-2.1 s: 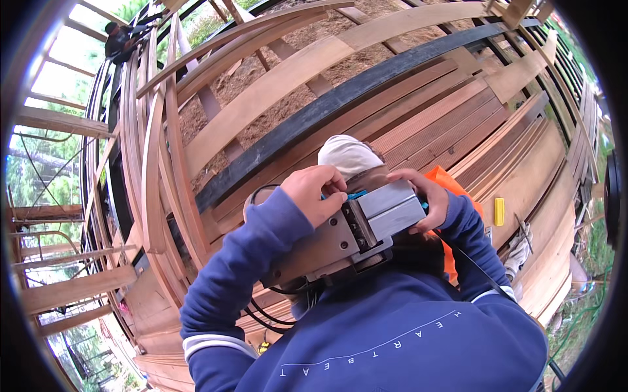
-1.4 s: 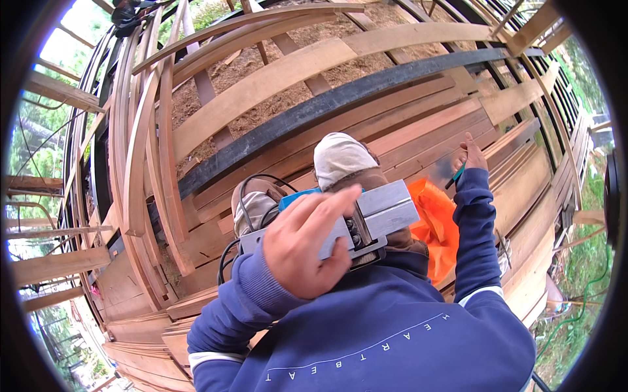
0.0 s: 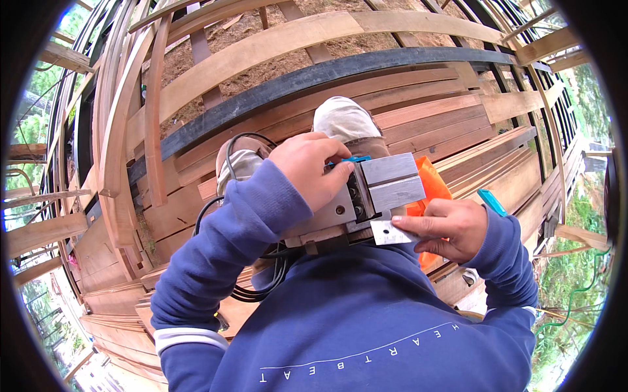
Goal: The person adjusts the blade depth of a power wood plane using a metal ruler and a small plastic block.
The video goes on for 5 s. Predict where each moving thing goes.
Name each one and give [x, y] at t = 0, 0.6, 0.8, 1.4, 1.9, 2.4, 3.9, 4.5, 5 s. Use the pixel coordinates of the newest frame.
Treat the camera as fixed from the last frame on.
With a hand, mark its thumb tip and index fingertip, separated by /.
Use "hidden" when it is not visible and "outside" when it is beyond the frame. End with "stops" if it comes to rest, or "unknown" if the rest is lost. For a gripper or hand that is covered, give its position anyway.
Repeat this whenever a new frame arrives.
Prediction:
blue and silver power planer: [339, 201] [338, 200] [335, 201] [319, 202] [319, 202] [319, 202] [340, 206] stops
metal try square with teal handle: [432, 225] [429, 223] [427, 216] [438, 173] [443, 153] [440, 160] [435, 228] [433, 230] [431, 239]
short wooden stick: hidden hidden hidden [116, 66] [136, 26] stops
left hand: [345, 166]/[343, 156] [346, 171]/[344, 164] [343, 171]/[341, 161] [109, 98]/[86, 99] [158, 81]/[148, 78] [252, 107]/[249, 88] [341, 171]/[348, 165] [340, 171]/[347, 167] [336, 172]/[349, 168]
right hand: [418, 251]/[396, 225] [412, 240]/[389, 218] [413, 233]/[392, 211] [428, 181]/[414, 153] [435, 160]/[426, 139] [431, 173]/[419, 141] [414, 248]/[396, 225] [416, 248]/[395, 225] [411, 253]/[394, 228]

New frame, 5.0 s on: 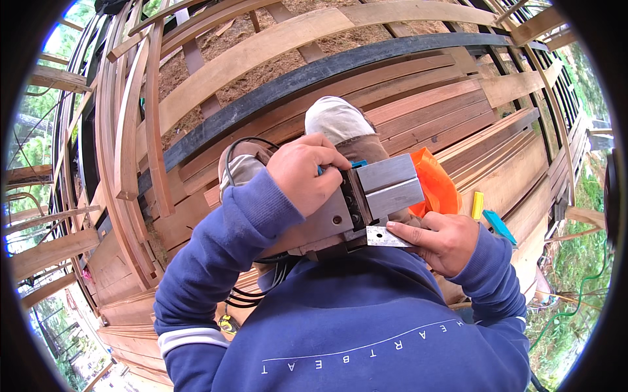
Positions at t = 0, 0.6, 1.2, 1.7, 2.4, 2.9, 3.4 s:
right hand: [411, 250]/[390, 225] [414, 243]/[390, 224] [418, 241]/[393, 224] [418, 242]/[391, 224] [417, 243]/[391, 223] [415, 241]/[389, 222] [422, 242]/[391, 224]

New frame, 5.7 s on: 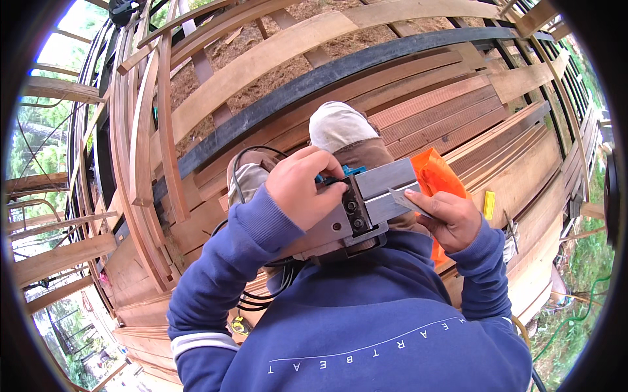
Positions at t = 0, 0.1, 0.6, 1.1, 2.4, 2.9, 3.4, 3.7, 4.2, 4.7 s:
blue and silver power planer: [334, 216] [333, 215] [338, 218] [339, 218] [332, 203] [333, 202] [333, 203] [335, 204] [332, 206] [327, 206]
metal try square with teal handle: [428, 212] [428, 211] [427, 210] [427, 209] [427, 206] [428, 205] [431, 202] [448, 190] [468, 203] [442, 166]
left hand: [340, 190]/[335, 176] [336, 191]/[333, 181] [342, 191]/[338, 184] [340, 189]/[342, 184] [356, 227]/[354, 222] [355, 224]/[355, 221] [357, 225]/[355, 220] [340, 216]/[339, 206] [348, 237]/[358, 212] [348, 237]/[354, 206]
right hand: [420, 222]/[408, 192] [420, 220]/[408, 192] [418, 217]/[407, 188] [418, 217]/[408, 185] [418, 213]/[408, 184] [420, 211]/[410, 181] [421, 207]/[412, 175] [433, 190]/[432, 158] [514, 144]/[505, 124] [443, 175]/[430, 164]

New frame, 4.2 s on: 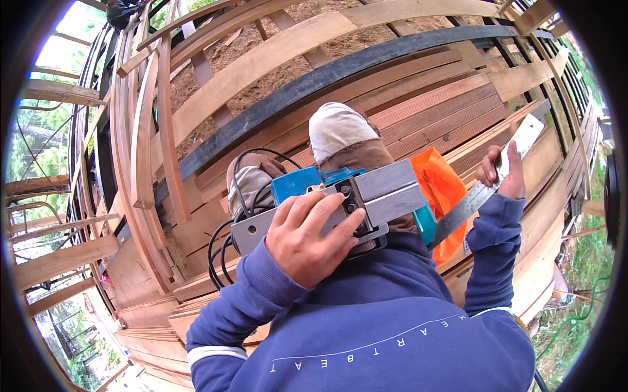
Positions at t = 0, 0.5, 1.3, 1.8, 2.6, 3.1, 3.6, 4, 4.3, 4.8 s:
blue and silver power planer: [332, 208] [326, 208] [315, 205] [315, 203] [313, 193] [310, 191] [307, 189] stops
metal try square with teal handle: [469, 204] [442, 167] [402, 149] [424, 134] [289, 149] [285, 157] [279, 162] stops
left hand: [348, 240]/[358, 214] [348, 239]/[354, 208] [307, 253]/[287, 187] [319, 250]/[324, 218] [340, 236]/[359, 224] [340, 232]/[354, 217] [339, 231]/[353, 212] stops
right hand: [515, 143]/[506, 124] [444, 175]/[431, 164] [424, 190]/[421, 183] [455, 151]/[455, 148] [346, 107]/[339, 88] [330, 107]/[323, 93] [312, 111]/[303, 99] [312, 114]/[303, 103] stops

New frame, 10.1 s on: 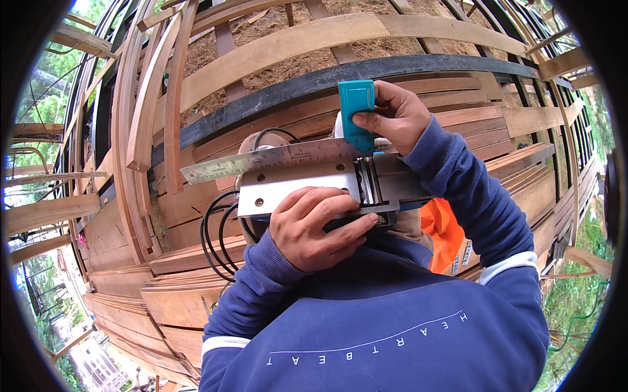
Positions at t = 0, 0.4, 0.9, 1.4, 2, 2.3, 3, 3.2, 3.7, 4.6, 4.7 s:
metal try square with teal handle: [309, 152] [308, 157] [307, 190] [306, 189] [307, 190] [307, 191] [308, 192] [309, 193] [308, 177] [310, 152] [311, 153]
right hand: [353, 116]/[348, 102] [372, 119]/[371, 105] [374, 148]/[370, 129] [368, 149]/[364, 133] [366, 151]/[361, 134] [366, 151]/[362, 134] [366, 153]/[364, 138] [368, 157]/[366, 140] [381, 140]/[379, 123] [361, 117]/[359, 104] [361, 118]/[359, 104]

